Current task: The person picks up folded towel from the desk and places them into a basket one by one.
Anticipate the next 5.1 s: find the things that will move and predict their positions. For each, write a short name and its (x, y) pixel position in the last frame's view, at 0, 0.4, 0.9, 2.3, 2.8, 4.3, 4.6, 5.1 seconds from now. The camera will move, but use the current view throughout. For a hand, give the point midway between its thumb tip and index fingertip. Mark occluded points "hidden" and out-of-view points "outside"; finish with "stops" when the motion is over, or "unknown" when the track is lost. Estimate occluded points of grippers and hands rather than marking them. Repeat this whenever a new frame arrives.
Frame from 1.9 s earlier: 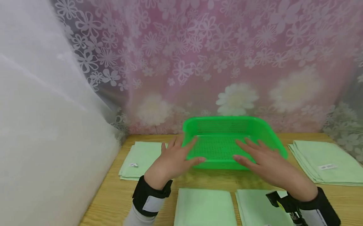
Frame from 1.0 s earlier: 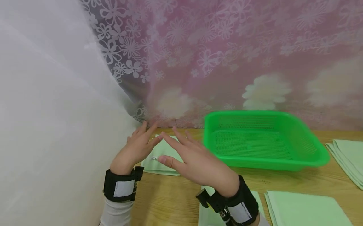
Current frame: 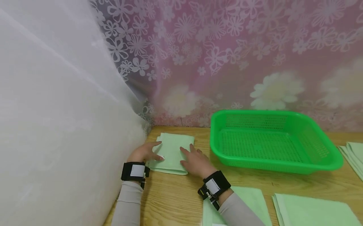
folded light green towel: (172, 153) (172, 153) (169, 153) (208, 136) (284, 130) (263, 144) stops
left hand: (165, 150) (163, 153) (162, 153) (192, 133) (254, 127) (244, 152) (246, 153) (248, 148)
right hand: (183, 154) (184, 157) (182, 153) (227, 132) (300, 128) (279, 146) (283, 149) (276, 145)

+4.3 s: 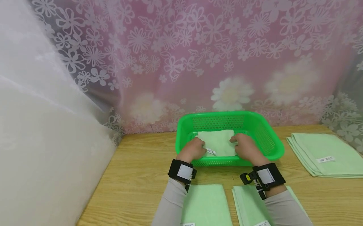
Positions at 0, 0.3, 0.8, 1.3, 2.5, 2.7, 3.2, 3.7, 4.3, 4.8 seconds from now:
folded light green towel: (218, 143) (218, 144) (217, 143) (216, 151) stops
folded light green towel: (206, 207) (206, 207) (206, 207) (206, 207) (206, 207) (206, 207) (206, 207) (206, 207) (204, 208) (204, 199)
left hand: (207, 152) (207, 153) (210, 148) (211, 154) (206, 131) (197, 133) (186, 141) (196, 184) (192, 204) (189, 187)
right hand: (237, 144) (240, 146) (234, 144) (230, 149) (222, 126) (228, 127) (229, 138) (221, 182) (218, 209) (218, 196)

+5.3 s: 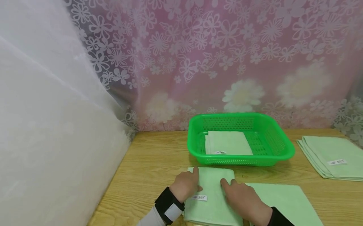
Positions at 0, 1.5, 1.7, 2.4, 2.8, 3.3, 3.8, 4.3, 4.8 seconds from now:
folded light green towel: (213, 195) (227, 169) (229, 151) (230, 129) (228, 126) stops
left hand: (201, 180) (210, 162) (214, 145) (216, 124) stops
right hand: (229, 189) (241, 163) (245, 143) (250, 118) (248, 117) stops

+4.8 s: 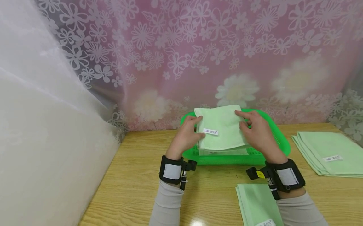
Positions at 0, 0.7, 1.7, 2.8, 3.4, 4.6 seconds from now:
folded light green towel: (221, 128) (220, 128) (220, 135) (219, 139) stops
left hand: (206, 125) (206, 125) (206, 134) (209, 139) (206, 139) (207, 143)
right hand: (240, 116) (238, 119) (234, 129) (233, 138) (235, 139) (233, 143)

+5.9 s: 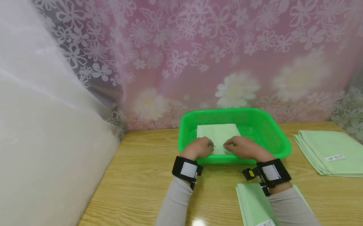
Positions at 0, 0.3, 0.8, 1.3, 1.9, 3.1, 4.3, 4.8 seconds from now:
left hand: (217, 147) (218, 147) (219, 146) (219, 146) (219, 145) (217, 126) (247, 139) (264, 159)
right hand: (226, 147) (224, 149) (225, 148) (224, 149) (224, 147) (233, 119) (267, 119) (270, 123)

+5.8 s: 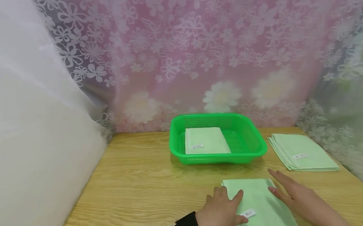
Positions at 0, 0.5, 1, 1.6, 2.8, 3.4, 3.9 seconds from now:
folded light green towel: (256, 203) (258, 204) (260, 205) (264, 204) (235, 147) (214, 124) (214, 121)
left hand: (248, 207) (246, 212) (248, 212) (252, 214) (219, 141) (199, 123) (199, 121)
right hand: (270, 179) (275, 210) (273, 210) (277, 209) (249, 139) (227, 121) (224, 121)

